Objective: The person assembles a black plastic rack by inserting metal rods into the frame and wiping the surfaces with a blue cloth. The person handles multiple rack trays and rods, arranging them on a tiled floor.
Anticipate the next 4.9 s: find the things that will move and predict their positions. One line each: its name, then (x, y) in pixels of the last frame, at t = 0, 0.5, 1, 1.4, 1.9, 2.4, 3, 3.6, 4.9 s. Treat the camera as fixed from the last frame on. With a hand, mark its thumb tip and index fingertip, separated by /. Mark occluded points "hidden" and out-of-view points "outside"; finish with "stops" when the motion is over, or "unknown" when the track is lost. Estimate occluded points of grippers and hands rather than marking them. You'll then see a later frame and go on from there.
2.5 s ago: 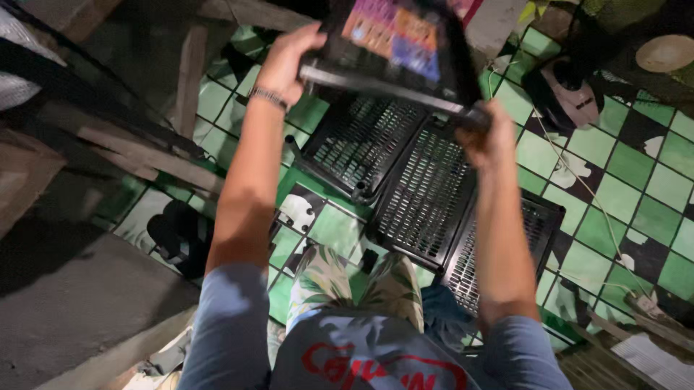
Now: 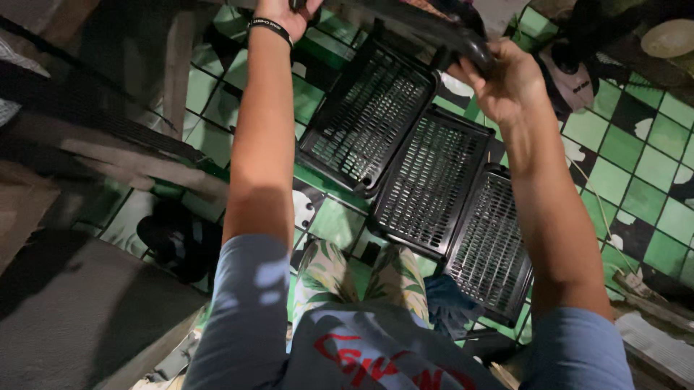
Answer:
black tray with RACKS label: (407, 16) (375, 44) (384, 68) (382, 70) (386, 74) (381, 79) (375, 75) (369, 78) (374, 85)
right hand: (494, 44)/(474, 47) (458, 88)/(448, 83) (410, 149)/(428, 120) (403, 155)/(425, 129) (398, 159)/(422, 136) (389, 170)/(393, 151) (391, 154)/(396, 141) (397, 158)/(402, 143) (372, 172)/(384, 160)

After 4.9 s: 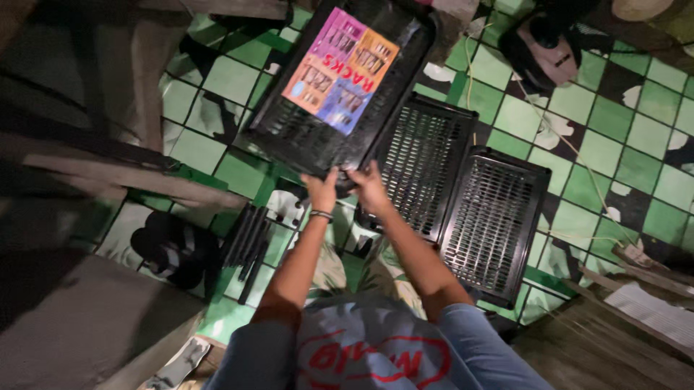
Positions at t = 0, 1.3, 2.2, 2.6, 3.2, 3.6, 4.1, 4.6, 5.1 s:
black tray with RACKS label: (342, 87) (304, 99) (271, 117) (268, 120) (274, 126) (275, 125) (273, 125) (281, 129) (276, 134)
left hand: (334, 164)/(300, 163) (244, 171)/(208, 149) (184, 149)/(161, 113) (318, 91)/(311, 67) (368, 67)/(365, 69) (368, 67)/(364, 71) (368, 69)/(364, 72) (367, 76)/(362, 79) (363, 77)/(358, 80)
right hand: (351, 169)/(362, 156) (411, 100)/(417, 87) (358, 171)/(373, 155) (385, 133)/(382, 127) (371, 100)/(368, 82) (367, 98)/(367, 82) (368, 98)/(364, 81) (367, 96)/(366, 85) (359, 101)/(357, 89)

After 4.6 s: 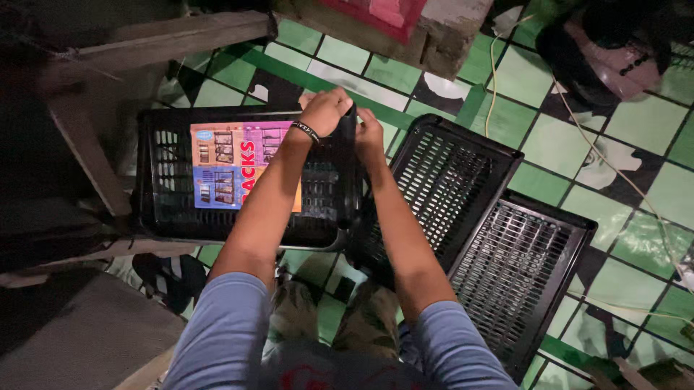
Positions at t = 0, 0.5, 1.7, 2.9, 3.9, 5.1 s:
black tray with RACKS label: (247, 173) (244, 176) (242, 177) (241, 195) (267, 145) (275, 151)
left hand: (349, 102)/(345, 102) (344, 103)/(341, 104) (341, 246)/(348, 212) (342, 249)/(332, 213) (170, 181)/(184, 189) (189, 190)/(142, 179)
right hand: (352, 122)/(350, 109) (344, 126)/(343, 112) (357, 209)/(356, 191) (370, 200)/(394, 178) (376, 138)/(391, 137) (378, 119)/(425, 82)

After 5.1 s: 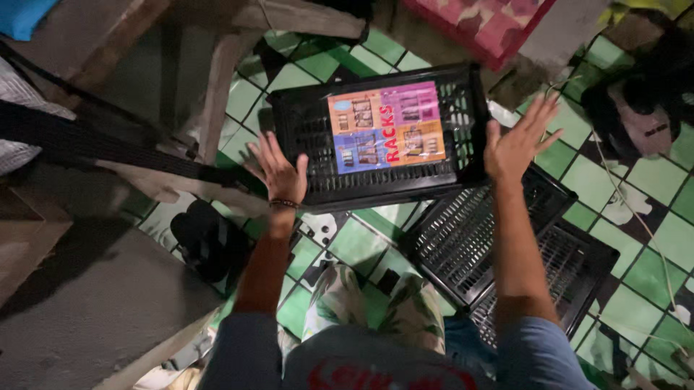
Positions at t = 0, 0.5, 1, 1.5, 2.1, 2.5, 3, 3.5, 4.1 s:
black tray with RACKS label: (380, 135) (380, 116) (382, 140) (383, 139) (378, 138) (371, 134) (381, 135) (390, 147) (386, 137)
left hand: (302, 150)/(266, 131) (311, 119)/(270, 93) (316, 94)/(290, 70) (306, 98)/(283, 77) (331, 169)/(308, 138) (317, 165)/(292, 135) (296, 173)/(287, 171) (341, 185)/(300, 159) (317, 135)/(279, 114)
right hand: (483, 124)/(529, 102) (475, 96)/(518, 68) (442, 72)/(479, 43) (450, 89)/(480, 60) (477, 128)/(524, 99) (457, 145)/(495, 121) (449, 176)/(501, 174) (403, 187)/(448, 165) (481, 126)/(528, 105)

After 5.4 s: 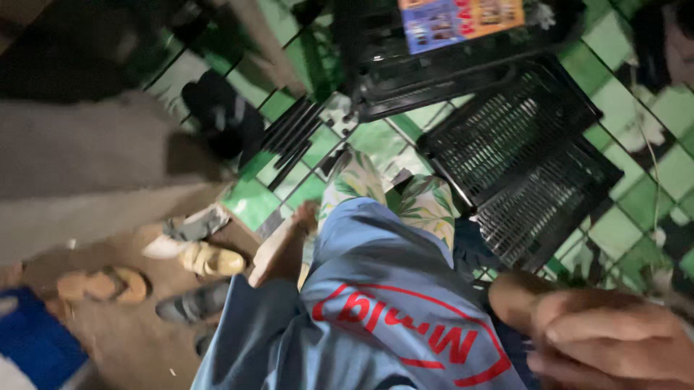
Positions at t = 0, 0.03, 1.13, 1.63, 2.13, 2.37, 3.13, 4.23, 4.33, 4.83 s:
black rod: hidden hidden (350, 162) (414, 152) (543, 176) (546, 177) (517, 190) (466, 141) (420, 103) (370, 57)
blue cloth: (475, 247) (475, 247) (475, 247) (459, 245) (484, 228) (480, 183) (488, 170) (430, 179) (430, 182) (423, 188)
left hand: (324, 215)/(324, 201) (324, 216)/(325, 202) (338, 173)/(343, 171) (375, 162)/(383, 147) (475, 166)/(480, 164) (484, 183)/(490, 172) (480, 177)/(491, 166) (424, 87)/(438, 75) (399, 69)/(404, 51) (375, 49)/(364, 28)
right hand: outside/(560, 350) outside/(563, 356) (472, 289)/(503, 277) (475, 253)/(495, 250) (546, 227)/(533, 210) (508, 181)/(527, 164) (543, 162)/(535, 151) (464, 158)/(456, 158) (457, 160)/(452, 158) (436, 166)/(435, 164)

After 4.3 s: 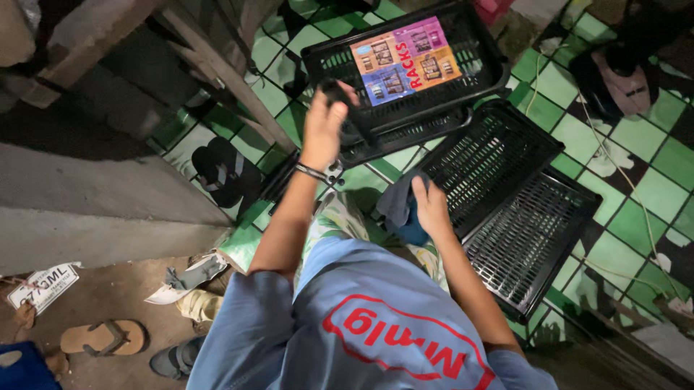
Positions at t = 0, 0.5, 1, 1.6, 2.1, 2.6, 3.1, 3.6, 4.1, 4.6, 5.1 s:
black rod: (349, 114) (318, 94) (336, 96) (331, 81) (332, 88) stops
black rod: hidden hidden hidden hidden (298, 192) (299, 205) (369, 176) (410, 189) (435, 166) (412, 134) (372, 180)
blue cloth: (403, 208) (399, 216) (403, 219) (405, 200) (406, 205) (408, 213) (393, 201) (443, 181) (415, 199) (409, 194) (414, 203)
left hand: (346, 104)/(349, 92) (332, 97)/(322, 83) (347, 104)/(336, 83) (346, 90)/(337, 75) (295, 196)/(293, 195) (299, 223)/(297, 216) (353, 195)/(356, 181) (407, 196)/(409, 192) (411, 171)/(403, 196) (417, 141)/(423, 144) (368, 186)/(359, 166)
right hand: (417, 180)/(415, 181) (403, 190)/(404, 191) (392, 194)/(399, 192) (382, 221)/(391, 199) (402, 236)/(403, 208) (415, 226)/(412, 215) (395, 208)/(395, 194) (451, 179)/(443, 177) (421, 191)/(420, 190) (407, 181)/(409, 168) (420, 194)/(419, 187)

